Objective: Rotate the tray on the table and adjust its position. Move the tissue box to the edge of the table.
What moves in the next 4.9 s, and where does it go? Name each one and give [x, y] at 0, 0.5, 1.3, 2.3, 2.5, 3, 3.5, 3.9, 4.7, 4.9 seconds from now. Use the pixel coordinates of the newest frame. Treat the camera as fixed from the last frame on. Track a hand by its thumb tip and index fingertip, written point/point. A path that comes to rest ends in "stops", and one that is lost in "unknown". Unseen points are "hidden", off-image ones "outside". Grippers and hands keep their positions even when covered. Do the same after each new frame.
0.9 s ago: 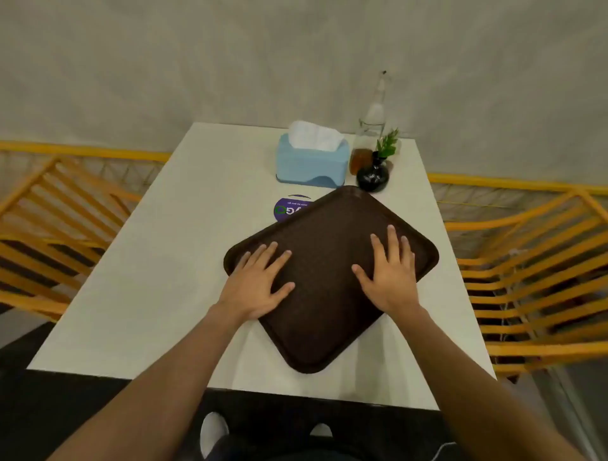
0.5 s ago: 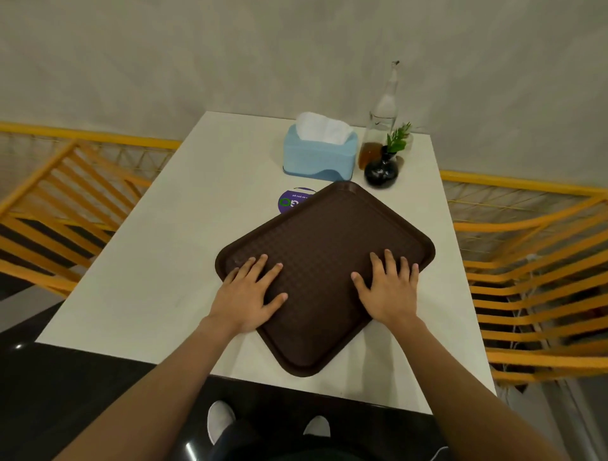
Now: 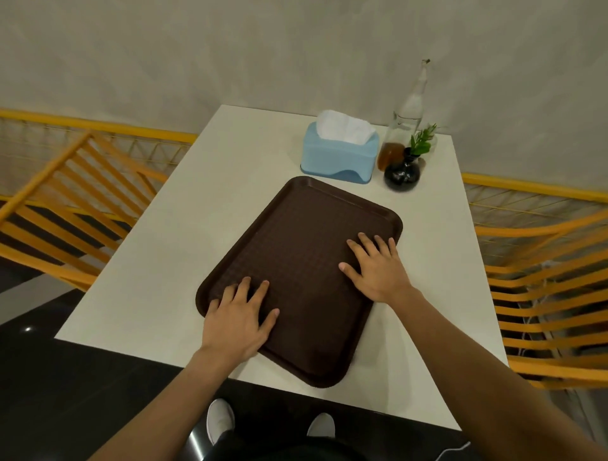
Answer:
dark brown plastic tray: [304, 271] [295, 259] [269, 245] [222, 229] [221, 231] [223, 237] [219, 237] [219, 237] [216, 221] [216, 221]
left hand: [276, 307]/[264, 279] [228, 264]/[236, 243] [194, 247]/[195, 223] [147, 233]/[146, 209] [143, 234]/[145, 212] [146, 240]/[147, 216] [142, 242]/[142, 218] [142, 242]/[142, 217] [256, 173]/[254, 150] [305, 163]/[292, 134]
right hand: [342, 260]/[351, 240] [351, 260]/[360, 246] [324, 259]/[338, 246] [256, 241]/[280, 223] [253, 249]/[281, 232] [256, 255]/[285, 237] [252, 255]/[281, 237] [253, 255]/[282, 238] [339, 192]/[351, 180] [360, 167]/[370, 150]

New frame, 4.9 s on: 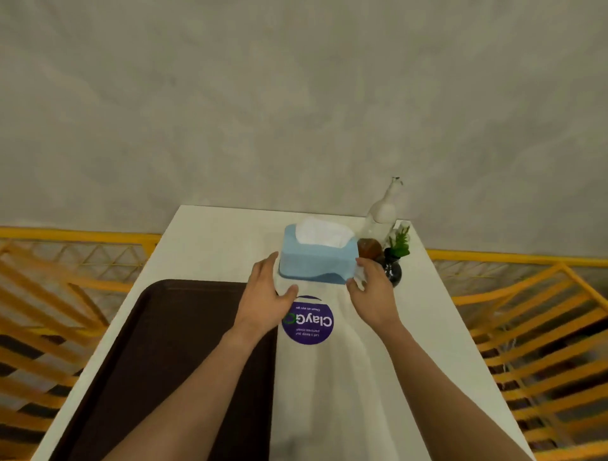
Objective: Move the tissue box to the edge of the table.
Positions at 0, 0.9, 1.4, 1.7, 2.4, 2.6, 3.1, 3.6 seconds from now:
light blue tissue box: [319, 255] [317, 250] [305, 248] [264, 235] [181, 219] [187, 221] [201, 213] [206, 206]
left hand: [295, 286]/[276, 253] [311, 266]/[286, 245] [296, 262]/[273, 240] [250, 246]/[230, 225] [159, 236]/[144, 214] [167, 240]/[153, 217] [181, 230]/[166, 210] [182, 224]/[161, 201]
right hand: [350, 278]/[356, 260] [334, 276]/[347, 254] [322, 273]/[335, 255] [276, 256]/[295, 241] [187, 232]/[218, 219] [193, 232]/[223, 219] [207, 225]/[233, 213] [222, 224]/[238, 209]

